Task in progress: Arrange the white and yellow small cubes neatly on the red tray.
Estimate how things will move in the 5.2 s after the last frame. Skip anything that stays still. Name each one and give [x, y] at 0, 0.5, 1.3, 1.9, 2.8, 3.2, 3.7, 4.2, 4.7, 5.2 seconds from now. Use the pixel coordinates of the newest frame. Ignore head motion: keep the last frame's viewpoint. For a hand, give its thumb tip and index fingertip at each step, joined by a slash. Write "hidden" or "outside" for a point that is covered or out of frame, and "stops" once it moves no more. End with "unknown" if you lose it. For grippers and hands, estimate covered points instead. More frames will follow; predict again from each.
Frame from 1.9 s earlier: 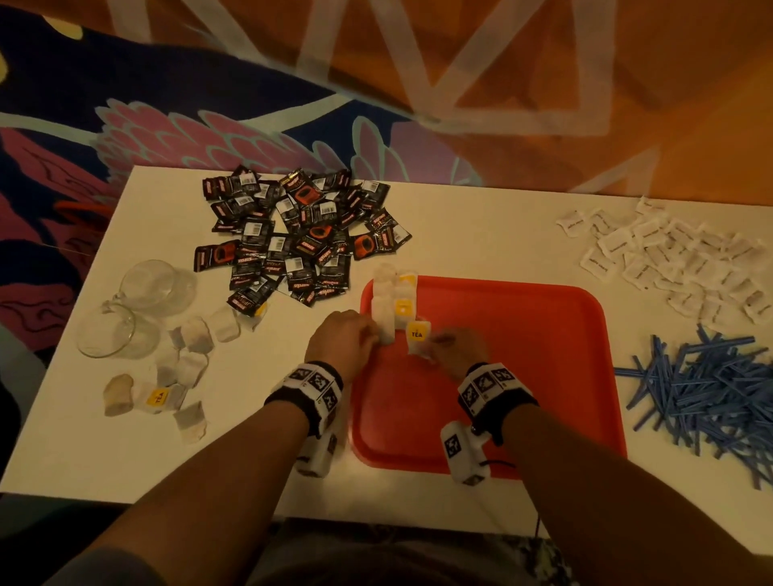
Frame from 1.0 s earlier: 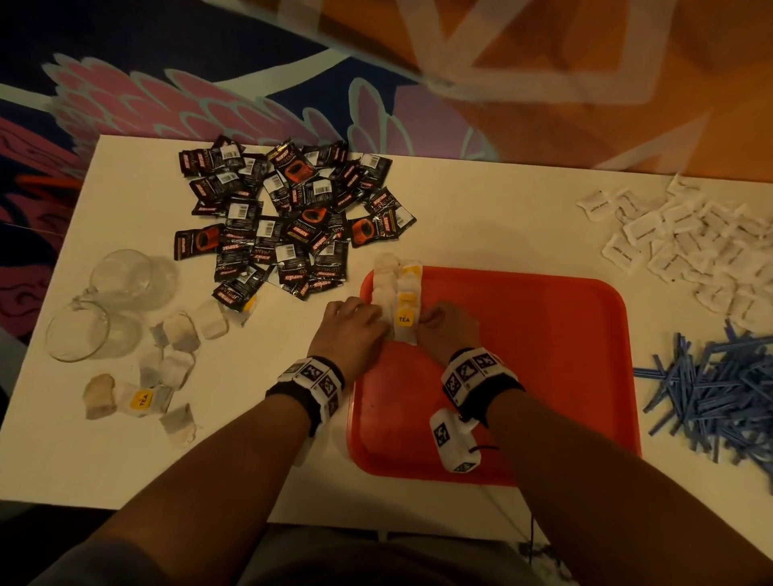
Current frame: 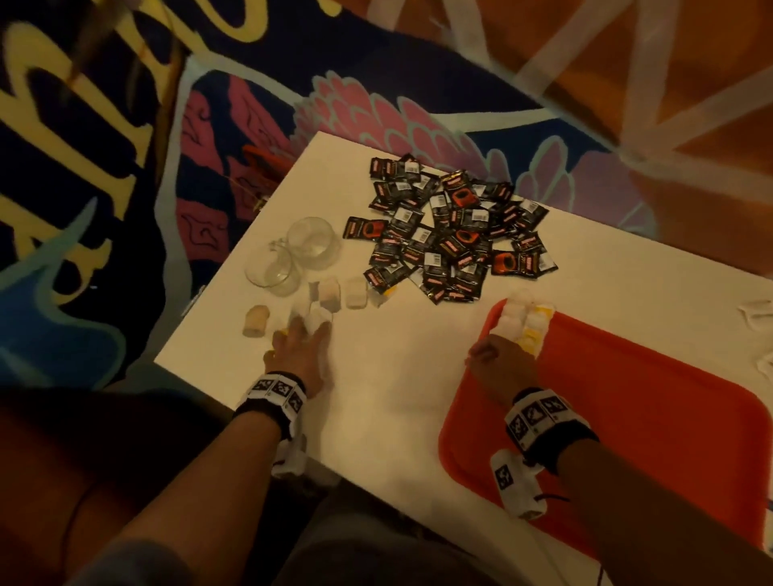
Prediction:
bunch of white tea bags: [304, 326] [343, 343] [391, 358] [437, 344] [468, 342] hidden hidden hidden hidden hidden
plain white tea bag: hidden hidden hidden [492, 299] [511, 330] [541, 336] [528, 342] [496, 367] stops
plain white tea bag: hidden hidden hidden hidden hidden hidden hidden hidden [501, 396] [533, 378]
left hand: [320, 376]/[325, 324] [343, 383]/[351, 345] [394, 360]/[393, 348] [424, 335]/[452, 336] [473, 288]/[499, 325] [529, 314]/[541, 299] [527, 309]/[530, 311] [494, 350]/[493, 351] [498, 344]/[493, 345] [513, 357]/[526, 351]
right hand: [471, 358]/[471, 355] [441, 372]/[441, 368] [442, 359]/[445, 354] [498, 296]/[502, 291] [534, 318]/[542, 323] [555, 327]/[558, 329] [535, 341]/[535, 349] [509, 372]/[508, 380] [505, 389]/[510, 396] [533, 374]/[535, 353]

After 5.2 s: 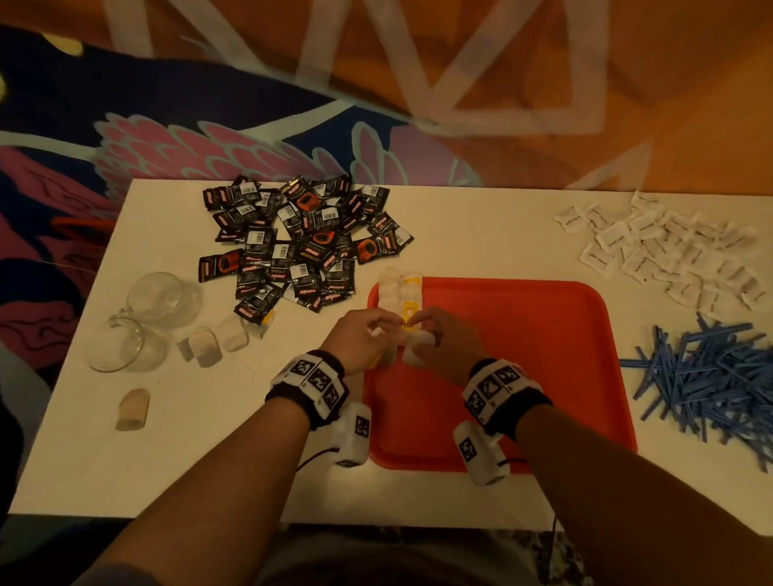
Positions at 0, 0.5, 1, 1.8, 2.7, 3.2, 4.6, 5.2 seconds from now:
bunch of white tea bags: hidden hidden hidden hidden [389, 321] [409, 340] hidden hidden
plain white tea bag: [417, 346] [407, 324] [413, 348] stops
white tea bag with yellow tag: hidden hidden hidden hidden [391, 330] [444, 335] [392, 356] [384, 363]
left hand: [394, 335]/[403, 324] [400, 303]/[397, 306] [373, 347]/[382, 332] [381, 330]/[378, 325] [379, 267]/[402, 297] [412, 317]/[425, 321] [353, 334]/[354, 330] [312, 358]/[318, 356]
right hand: [415, 342]/[410, 323] [409, 328]/[412, 324] [416, 351]/[420, 347] [419, 336]/[425, 331] [394, 330]/[401, 326] [450, 331]/[452, 326] [397, 370]/[403, 368] [391, 367]/[393, 367]

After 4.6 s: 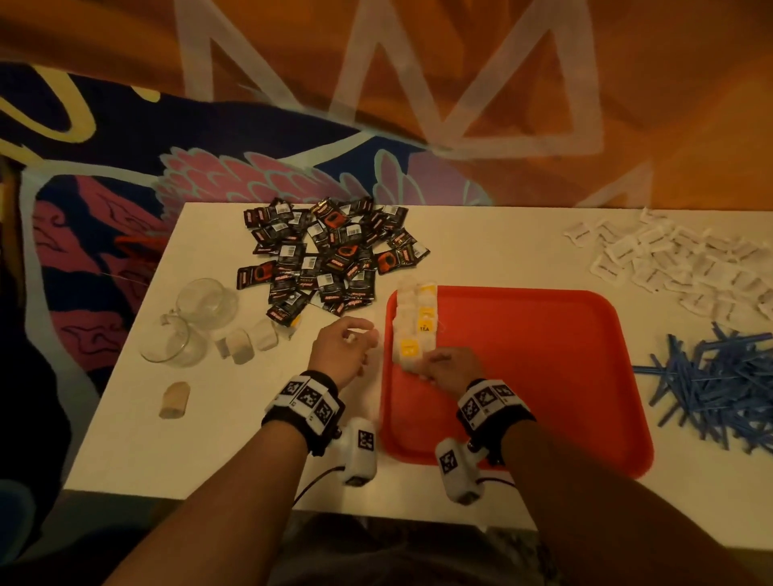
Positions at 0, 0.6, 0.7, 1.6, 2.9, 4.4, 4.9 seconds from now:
white tea bag with yellow tag: hidden hidden hidden [425, 342] [419, 307] [424, 363] [423, 365]
left hand: [373, 330]/[373, 327] [335, 353]/[341, 351] [338, 352]/[343, 351] [397, 297]/[405, 331] [411, 301]/[410, 297] [401, 378]/[409, 366] [362, 310]/[394, 328]
right hand: [413, 367]/[418, 364] [408, 367]/[409, 369] [409, 368]/[411, 369] [409, 348]/[393, 341] [424, 300]/[419, 291] [438, 365]/[435, 371] [413, 347]/[421, 340]

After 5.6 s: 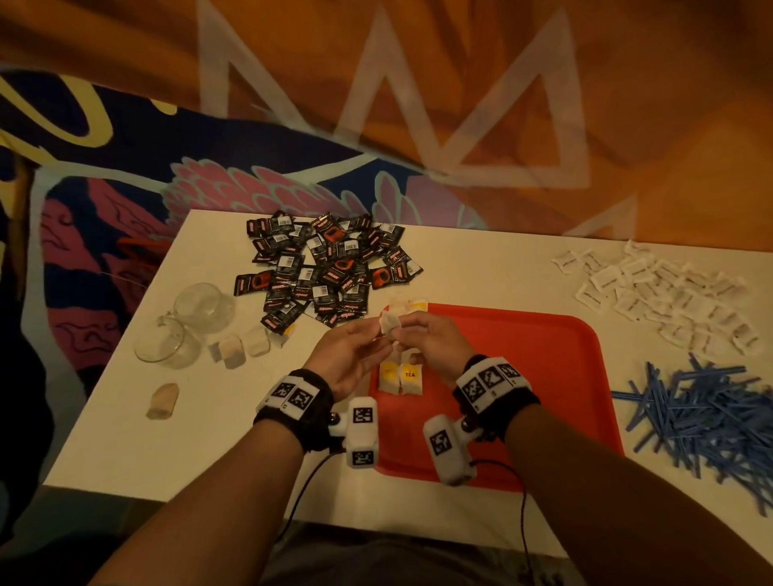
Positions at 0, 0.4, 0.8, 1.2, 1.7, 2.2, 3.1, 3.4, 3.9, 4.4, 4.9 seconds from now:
plain white tea bag: [389, 324] [396, 333] [396, 337] [388, 354] [387, 399] stops
white tea bag with yellow tag: [283, 334] [283, 334] [283, 334] [283, 334] [283, 334] [283, 334] [283, 336] [293, 374] [292, 374] [291, 369] [274, 386]
bunch of pale tea bags: [244, 347] [244, 347] [244, 347] [244, 347] [244, 347] [244, 347] [255, 349] [250, 385] [247, 388] [247, 388] [235, 388]
small tea bag with yellow tag: [218, 349] [218, 349] [218, 349] [218, 349] [218, 349] [218, 349] [218, 349] [218, 349] [218, 349] [220, 344] [217, 374]
left hand: [377, 328]/[387, 321] [386, 329]/[390, 327] [386, 325]/[388, 322] [384, 335]/[387, 333] [387, 384]/[384, 383] [391, 382]/[386, 375] [289, 371]/[280, 342] [295, 414]/[287, 377] [185, 405]/[184, 392] [236, 388]/[226, 346] [240, 401]/[230, 385]
right hand: [391, 333]/[389, 326] [389, 338]/[393, 322] [395, 336]/[399, 331] [389, 358]/[393, 360] [394, 405]/[394, 409] [412, 399]/[410, 409] [406, 385]/[406, 382] [362, 388]/[363, 387] [312, 381]/[311, 377] [282, 373]/[300, 360] [273, 388]/[277, 375]

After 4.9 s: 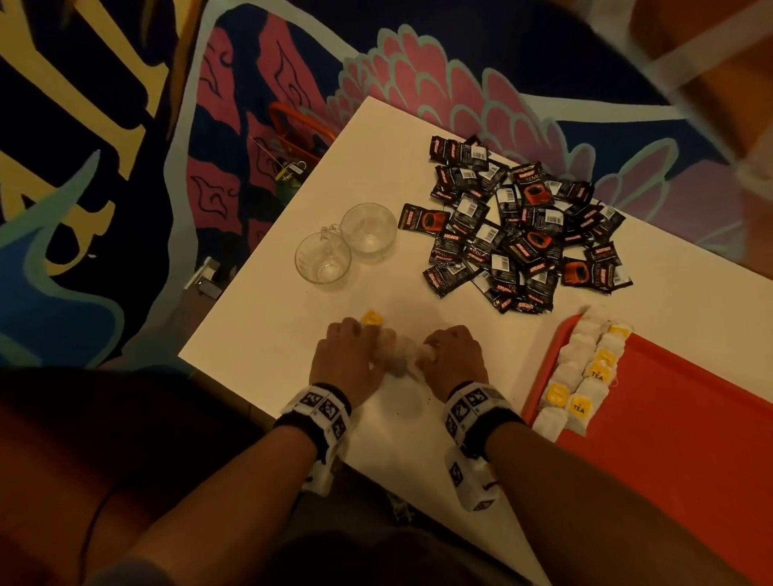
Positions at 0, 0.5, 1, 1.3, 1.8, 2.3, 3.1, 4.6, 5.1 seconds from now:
white tea bag with yellow tag: [423, 355] [435, 356] [469, 343] [560, 353] [668, 378] [684, 391] [572, 429] [589, 440] [589, 440]
bunch of pale tea bags: [391, 348] [413, 358] [441, 347] [531, 371] [592, 386] hidden hidden [630, 427] [678, 449]
left hand: [386, 358]/[375, 333] [403, 357]/[399, 332] [438, 336]/[456, 331] [549, 341]/[553, 346] [586, 377]/[616, 352] [675, 386]/[666, 384] [548, 426]/[552, 416] [632, 354]/[624, 401] [676, 383]/[664, 412]
right hand: [421, 356]/[425, 341] [433, 358]/[433, 350] [458, 344]/[470, 330] [536, 351]/[556, 347] [658, 381]/[678, 370] [668, 405]/[700, 394] [588, 440]/[584, 437] [625, 415]/[631, 415] [682, 420]/[694, 423]

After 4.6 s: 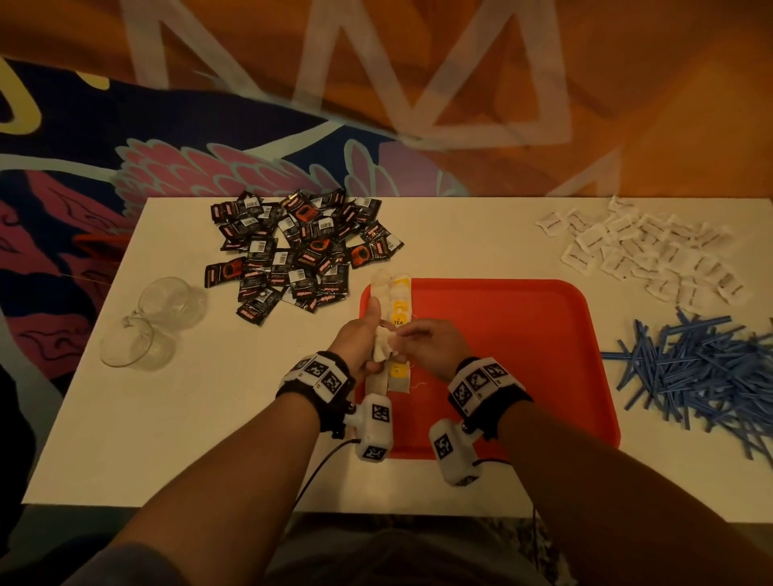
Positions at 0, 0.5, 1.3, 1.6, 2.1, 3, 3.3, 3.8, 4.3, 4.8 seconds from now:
bunch of pale tea bags: [382, 346] [411, 342] [399, 314] hidden hidden hidden hidden hidden hidden [343, 351]
white tea bag with yellow tag: hidden hidden [413, 287] [434, 276] [453, 280] [501, 290] [460, 319] [378, 386] [372, 400] [372, 399]
left hand: [373, 294]/[395, 330] [405, 299]/[420, 324] [408, 297]/[414, 285] [387, 299]/[398, 303] [441, 271]/[442, 277] [476, 276]/[481, 291] [446, 300]/[446, 315] [344, 369]/[348, 383] [331, 373]/[340, 384] [350, 320]/[360, 328]
right hand: [390, 339]/[392, 337] [419, 322]/[417, 319] [431, 283]/[424, 285] [446, 260]/[444, 264] [451, 286]/[459, 284] [482, 298]/[490, 291] [452, 321]/[456, 331] [380, 394]/[384, 387] [380, 399]/[384, 405] [379, 391]/[387, 373]

